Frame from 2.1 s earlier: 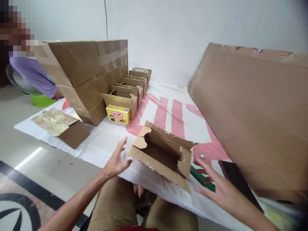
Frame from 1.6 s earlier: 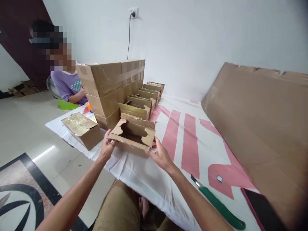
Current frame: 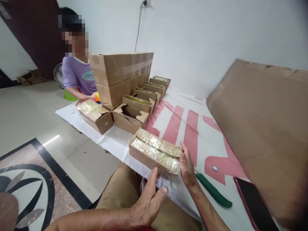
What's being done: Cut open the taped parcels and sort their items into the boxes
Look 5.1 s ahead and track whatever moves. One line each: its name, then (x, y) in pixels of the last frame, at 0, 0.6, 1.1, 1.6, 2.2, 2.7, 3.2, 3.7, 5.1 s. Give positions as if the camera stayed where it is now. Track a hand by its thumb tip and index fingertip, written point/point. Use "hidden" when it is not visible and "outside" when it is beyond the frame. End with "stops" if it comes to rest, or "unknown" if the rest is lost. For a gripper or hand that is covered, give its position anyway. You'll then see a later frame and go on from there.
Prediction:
taped cardboard parcel: (155, 153) (161, 156) (164, 155) (163, 155) (156, 151) (163, 155) (164, 155) (165, 156) (162, 153)
green utility knife: (212, 189) (212, 189) (204, 180) (180, 155) (160, 148) (229, 170) (201, 176) (215, 194) (215, 194)
left hand: (167, 199)/(164, 175) (141, 143)/(136, 133) (144, 139)/(146, 136) (142, 137)/(147, 136) (142, 137)/(147, 135) (142, 137)/(144, 134) (141, 148)/(141, 144) (141, 149)/(142, 139) (147, 160)/(153, 157)
right hand: (182, 153)/(180, 142) (194, 165)/(188, 153) (207, 187)/(203, 179) (184, 158)/(178, 154) (170, 154)/(167, 152) (222, 170)/(214, 166) (200, 176)/(199, 172) (184, 149)/(178, 147) (161, 154)/(157, 156)

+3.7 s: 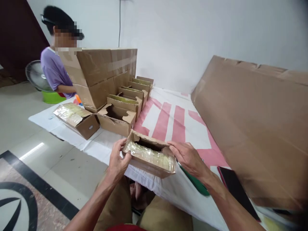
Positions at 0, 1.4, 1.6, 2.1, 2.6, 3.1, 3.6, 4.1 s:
taped cardboard parcel: (150, 155) (148, 152) (148, 149) (145, 161) stops
green and white drink carton: hidden (141, 153) (140, 147) (156, 162) (163, 147) (132, 145) (100, 137) (104, 132)
left hand: (126, 151)/(125, 140) (133, 161)/(139, 157) (134, 160)/(140, 156) (145, 161)/(144, 142) (152, 164)/(144, 141) (114, 146)/(113, 133) (94, 137)/(92, 137) (105, 132)/(101, 130)
right hand: (168, 145)/(162, 143) (147, 153)/(144, 155) (146, 153)/(145, 147) (154, 163)/(145, 137) (165, 146)/(165, 137) (148, 152)/(151, 131) (110, 144)/(112, 134) (112, 142)/(114, 138)

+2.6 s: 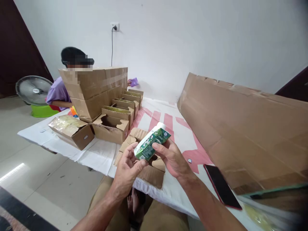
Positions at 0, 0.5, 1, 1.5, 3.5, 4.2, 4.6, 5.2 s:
taped cardboard parcel: (142, 164) (142, 164) (142, 164) (142, 164) (142, 164) (147, 154) (140, 153) (110, 128)
green and white drink carton: (152, 142) (128, 142) (98, 143) (101, 140) (116, 127) (116, 128) (116, 128) hidden
left hand: (145, 158)/(138, 143) (114, 145)/(111, 136) (92, 144)/(90, 145) (102, 140)/(98, 139) (118, 129)/(112, 126) (129, 150)/(122, 139) (120, 148)/(118, 144) (109, 136)/(101, 132)
right hand: (154, 143)/(154, 137) (141, 147)/(143, 133) (107, 150)/(109, 140) (109, 149)/(111, 145) unknown

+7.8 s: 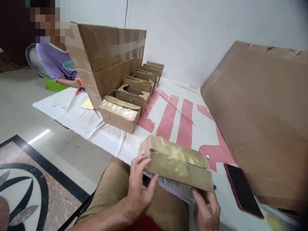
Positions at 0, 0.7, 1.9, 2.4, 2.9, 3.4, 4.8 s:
taped cardboard parcel with white sticker: (176, 164) (162, 153) (158, 153) (157, 151) (161, 151) (162, 152) (162, 154)
green utility knife: (178, 150) (178, 150) (157, 138) (156, 141) (178, 158) (198, 173) (211, 186)
left hand: (152, 174)/(150, 160) (137, 145)/(136, 136) (140, 142)/(142, 124) (140, 141)/(142, 123) (139, 141)/(142, 127) (137, 146)/(135, 133) (131, 158)/(135, 155)
right hand: (191, 185)/(194, 176) (191, 178)/(190, 171) (161, 141)/(161, 142) (169, 146)/(163, 148) unknown

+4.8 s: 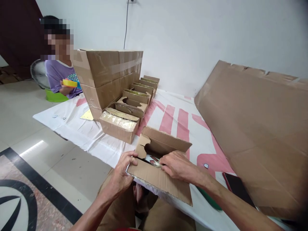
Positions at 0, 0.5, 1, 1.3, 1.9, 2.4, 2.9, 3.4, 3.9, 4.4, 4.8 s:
taped cardboard parcel with white sticker: (160, 164) (166, 159) stops
white Super Meal pouch: (154, 160) (193, 141) (160, 161) (195, 149) (136, 133) (107, 143) (113, 135) (116, 134) (123, 123) (125, 121) (122, 124)
left hand: (130, 170)/(134, 167) (138, 174)/(146, 156) (145, 158)/(143, 143) (156, 139)/(159, 121) (108, 131)/(105, 124) (97, 142)/(96, 141) (104, 135)/(104, 132) (121, 143)/(114, 131) (128, 132)/(122, 121) (128, 132)/(121, 121) (117, 138)/(111, 125)
right hand: (164, 164)/(165, 171) (215, 144)/(208, 144) (196, 189)/(190, 161) (227, 143)/(210, 130) (154, 146)/(160, 129) (119, 144)/(122, 136) (123, 144)/(127, 136) (125, 154)/(126, 144) (125, 156)/(127, 145) (125, 156)/(125, 145) (121, 159)/(120, 147)

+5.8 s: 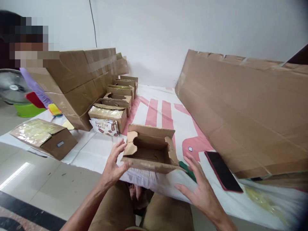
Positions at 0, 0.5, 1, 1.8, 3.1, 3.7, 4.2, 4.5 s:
taped cardboard parcel with white sticker: (149, 150) (146, 151) (94, 136) stops
green utility knife: (188, 171) (188, 171) (188, 171) (188, 171) (188, 171) (188, 171) (188, 171) (201, 171)
cardboard parcel with yellowish tape: (44, 138) (44, 138) (44, 138) (44, 138) (122, 178) (147, 157) (152, 159) (146, 159)
left hand: (130, 161)/(127, 144) (120, 152)/(116, 142) (75, 137)/(63, 135) (55, 151)/(37, 145) (100, 205)/(95, 181) (128, 156)/(121, 147) (132, 158)/(122, 149) (131, 158)/(121, 149)
right hand: (177, 179)/(182, 158) (158, 165)/(163, 149) (112, 147)/(115, 133) (109, 165)/(104, 161) (152, 199)/(159, 171) (185, 172)/(179, 166) (179, 170)/(177, 171) (198, 170)/(193, 171)

